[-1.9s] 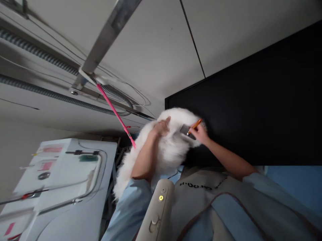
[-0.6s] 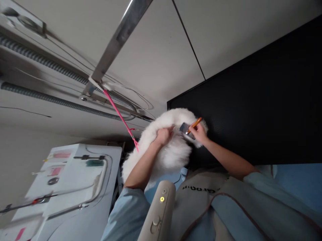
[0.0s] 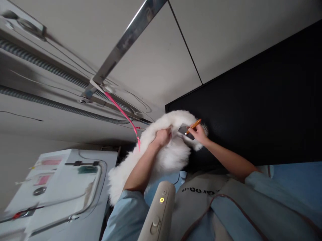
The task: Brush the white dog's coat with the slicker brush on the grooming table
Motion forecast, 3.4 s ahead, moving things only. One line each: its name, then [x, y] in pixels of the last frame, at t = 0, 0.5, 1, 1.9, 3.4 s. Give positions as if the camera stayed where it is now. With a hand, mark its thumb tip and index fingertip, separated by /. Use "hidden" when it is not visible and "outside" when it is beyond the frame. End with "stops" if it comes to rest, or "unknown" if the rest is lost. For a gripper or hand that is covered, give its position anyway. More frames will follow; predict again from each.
slicker brush with orange handle: [188, 131] [189, 131] [199, 123] [191, 129] [193, 132]
fluffy white dog: [161, 145] [161, 146] [163, 147] [166, 144] [174, 140]
left hand: [170, 134]/[170, 131] [170, 134]/[170, 133] [169, 134]/[169, 134] [169, 134]/[169, 135] [172, 141]/[173, 140]

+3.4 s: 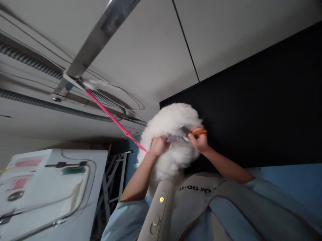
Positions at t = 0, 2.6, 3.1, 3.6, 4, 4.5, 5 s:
slicker brush with orange handle: [189, 133] [216, 146] [216, 143] [252, 128] [222, 134] [208, 122] [193, 142]
fluffy white dog: [169, 141] [170, 156] [171, 151] [174, 146] [176, 144] [171, 142] [173, 139]
left hand: [167, 142]/[168, 140] [200, 146]/[204, 141] [199, 144]/[201, 138] [204, 141]/[200, 130] [189, 135]/[183, 118] [186, 133]/[185, 123] [184, 134]/[183, 125]
right hand: [190, 131]/[193, 130] [216, 142]/[219, 139] [220, 134]/[222, 132] [248, 127]/[251, 128] [217, 134]/[219, 133] [204, 128]/[204, 128] [201, 139]/[201, 139]

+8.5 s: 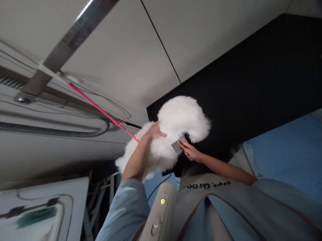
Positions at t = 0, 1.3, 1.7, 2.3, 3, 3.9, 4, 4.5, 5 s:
slicker brush with orange handle: [180, 145] [173, 147] [176, 138] [180, 124] [182, 122] [190, 121] [201, 109] [178, 129] [231, 113]
left hand: [165, 135]/[164, 123] [179, 134]/[172, 119] [171, 133]/[165, 117] [172, 131]/[166, 114] [174, 130]/[168, 114] [173, 129]/[167, 115] [173, 129]/[167, 115] [173, 129]/[167, 114] [172, 126]/[167, 115]
right hand: [182, 149]/[180, 141] [170, 151]/[170, 142] unknown

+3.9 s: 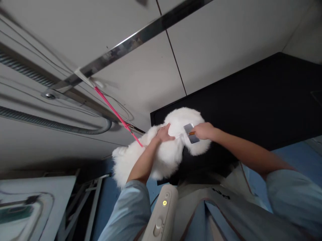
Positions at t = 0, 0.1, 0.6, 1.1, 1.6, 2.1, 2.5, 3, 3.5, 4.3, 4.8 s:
slicker brush with orange handle: [192, 133] [204, 124] [179, 140] [230, 130] [221, 129] [182, 137] [191, 126] [185, 133] [184, 135] [192, 131] [187, 133]
left hand: [173, 139]/[169, 124] [173, 139]/[169, 124] [174, 138]/[170, 124] [173, 136]/[170, 125] [176, 136]/[177, 135] [171, 132]/[172, 135] [170, 131]/[172, 132] [170, 131]/[172, 133] stops
right hand: [195, 137]/[195, 137] [199, 130]/[200, 131] [191, 137]/[189, 137] [231, 138]/[229, 135] [216, 133]/[215, 133] [187, 130]/[189, 131] [188, 128]/[189, 129] [187, 131]/[188, 132] [189, 131]/[190, 132] stops

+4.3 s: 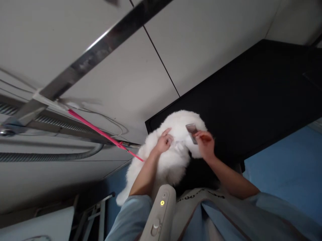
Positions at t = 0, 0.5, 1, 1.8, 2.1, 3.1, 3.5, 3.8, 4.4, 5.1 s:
slicker brush with orange handle: [195, 134] [190, 137] [183, 145] [206, 134] [198, 132] [184, 147] [187, 142] [186, 139] [189, 135] [204, 135]
left hand: [171, 139]/[172, 140] [172, 139]/[172, 141] [169, 138]/[170, 139] [168, 138]/[169, 139] [169, 139]/[168, 142] [167, 139]/[165, 141] stops
right hand: [194, 136]/[195, 138] [192, 136]/[194, 137] [191, 140]/[191, 141] [202, 137]/[203, 137] [195, 136]/[196, 136] [190, 142]/[191, 142] [189, 139]/[190, 139] [187, 140]/[188, 140] [187, 140]/[188, 139] [209, 130]/[212, 130]

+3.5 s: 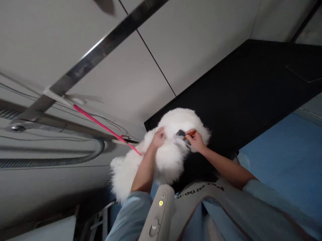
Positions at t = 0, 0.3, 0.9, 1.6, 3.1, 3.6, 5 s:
slicker brush with orange handle: [185, 136] [184, 134] [187, 130] [201, 129] [189, 130] [186, 138] [177, 156]
right hand: [188, 133]/[188, 133] [185, 134]/[186, 134] [186, 134]/[186, 134] [206, 124]/[209, 123] [185, 135]/[185, 136] [185, 140]/[185, 141] [175, 156]/[177, 158]

